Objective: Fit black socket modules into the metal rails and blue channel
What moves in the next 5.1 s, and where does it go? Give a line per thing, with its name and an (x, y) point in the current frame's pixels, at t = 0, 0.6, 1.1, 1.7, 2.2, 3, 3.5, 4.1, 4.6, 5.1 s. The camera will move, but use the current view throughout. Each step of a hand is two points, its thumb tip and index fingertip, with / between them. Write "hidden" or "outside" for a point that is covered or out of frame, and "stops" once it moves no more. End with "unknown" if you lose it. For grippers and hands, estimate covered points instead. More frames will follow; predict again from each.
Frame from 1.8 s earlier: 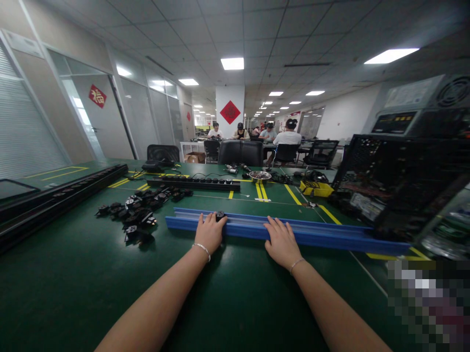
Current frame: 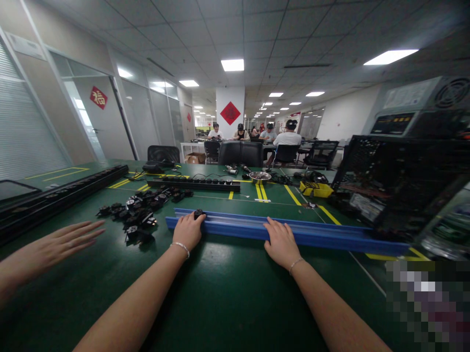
black socket module: (198, 214) (186, 213) (176, 213) (168, 211) (166, 212) (165, 212) (153, 220) stops
left hand: (196, 226)/(204, 216) (185, 224)/(192, 215) (174, 222)/(182, 214) (167, 222)/(174, 213) (167, 223)/(173, 211) (165, 221)/(172, 211) (155, 228)/(158, 218) (208, 223)/(204, 210) (216, 237)/(212, 219) (217, 234)/(214, 219)
right hand: (269, 241)/(264, 226) (268, 240)/(263, 225) (269, 240)/(264, 226) (269, 241)/(264, 226) (269, 241)/(264, 226) (269, 240)/(264, 228) (269, 240)/(264, 228) (267, 240)/(263, 228) (331, 222)/(341, 211) (359, 228)/(375, 226)

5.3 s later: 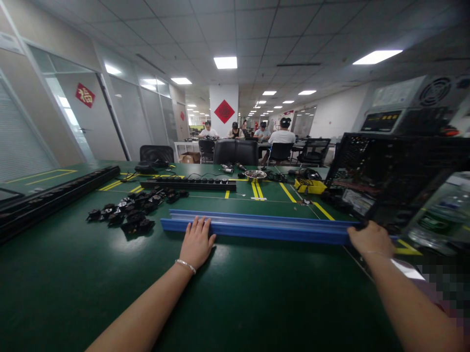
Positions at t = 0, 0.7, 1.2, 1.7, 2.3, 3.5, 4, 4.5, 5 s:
black socket module: (363, 228) (353, 226) (343, 225) (336, 225) (320, 224) (303, 224) (297, 223) (288, 223) (283, 223)
right hand: (353, 224)/(368, 223) (348, 224)/(353, 224) (339, 225)/(340, 224) (334, 225)/(338, 221) (319, 224)/(321, 221) (305, 228)/(306, 216) (300, 229)/(299, 217) (294, 230)/(292, 218) (288, 232)/(284, 221)

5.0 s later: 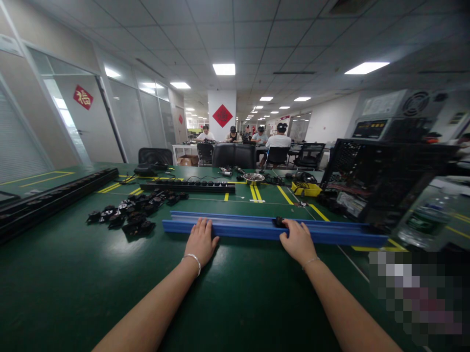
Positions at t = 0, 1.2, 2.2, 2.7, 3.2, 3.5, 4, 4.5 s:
black socket module: (281, 223) (266, 221) (256, 220) (255, 220) (251, 220) (248, 220) (245, 220) (242, 220)
left hand: (216, 236)/(211, 221) (216, 236)/(211, 221) (223, 237)/(225, 222) (242, 235)/(251, 221) (246, 234)/(256, 221) (246, 235)/(253, 224) (246, 239)/(250, 224) (244, 237)/(247, 224)
right hand: (286, 232)/(282, 222) (272, 236)/(267, 221) (261, 240)/(257, 220) (263, 242)/(257, 219) (264, 242)/(256, 220) (269, 243)/(261, 223) stops

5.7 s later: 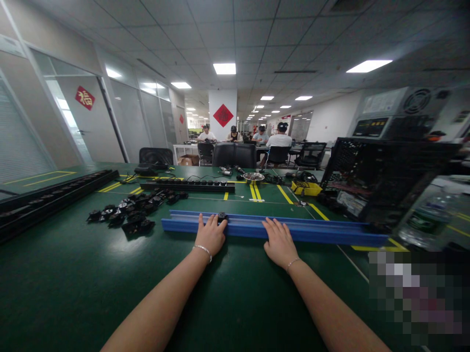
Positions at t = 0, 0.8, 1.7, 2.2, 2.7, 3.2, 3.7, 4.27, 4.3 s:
black socket module: (222, 218) (220, 218) (214, 217) (209, 216) (200, 216) (187, 214) (173, 214) stops
left hand: (222, 233)/(227, 222) (220, 234)/(226, 219) (217, 229)/(221, 219) (211, 227)/(215, 219) (202, 226)/(207, 218) (189, 225)/(194, 218) (175, 223)/(179, 217) (176, 218)/(176, 218) (177, 217)/(176, 219)

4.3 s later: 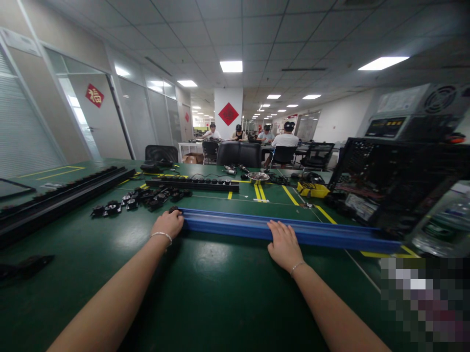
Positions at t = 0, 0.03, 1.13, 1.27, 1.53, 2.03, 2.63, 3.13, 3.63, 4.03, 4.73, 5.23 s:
black socket module: (175, 211) (175, 211) (169, 210) (165, 211) (159, 211) (148, 221) stops
black socket module: (386, 235) (386, 235) (386, 235) (386, 235) (386, 235) (386, 235) (386, 235) (380, 234) (375, 233) (368, 231) (356, 227) (341, 226)
left hand: (180, 216)/(180, 216) (180, 214)/(180, 216) (174, 212)/(169, 217) (172, 212)/(167, 217) (166, 212)/(160, 219) (155, 221)/(136, 223) (212, 234)/(209, 218) (211, 239)/(208, 222) stops
right hand: (274, 242)/(268, 224) (274, 242)/(268, 224) (274, 241)/(268, 226) (274, 241)/(268, 226) (275, 241)/(268, 225) (274, 241)/(268, 226) (316, 226)/(316, 220) (362, 229)/(386, 229) (361, 226)/(381, 231) (359, 227)/(370, 230) (350, 227)/(353, 230) (336, 225)/(340, 228)

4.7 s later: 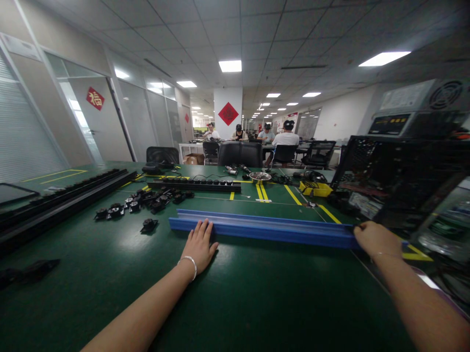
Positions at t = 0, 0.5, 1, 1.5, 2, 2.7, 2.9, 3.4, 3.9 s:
black socket module: (362, 227) (347, 226) (331, 225) (321, 224) (315, 224) (297, 224) (287, 224) (286, 223) (268, 223)
right hand: (356, 226)/(358, 230) (341, 225)/(345, 228) (327, 223)/(330, 225) (318, 222)/(319, 220) (312, 222)/(312, 220) (294, 221)/(293, 217) (288, 221)/(287, 217) (285, 221)/(285, 218) (270, 223)/(268, 217)

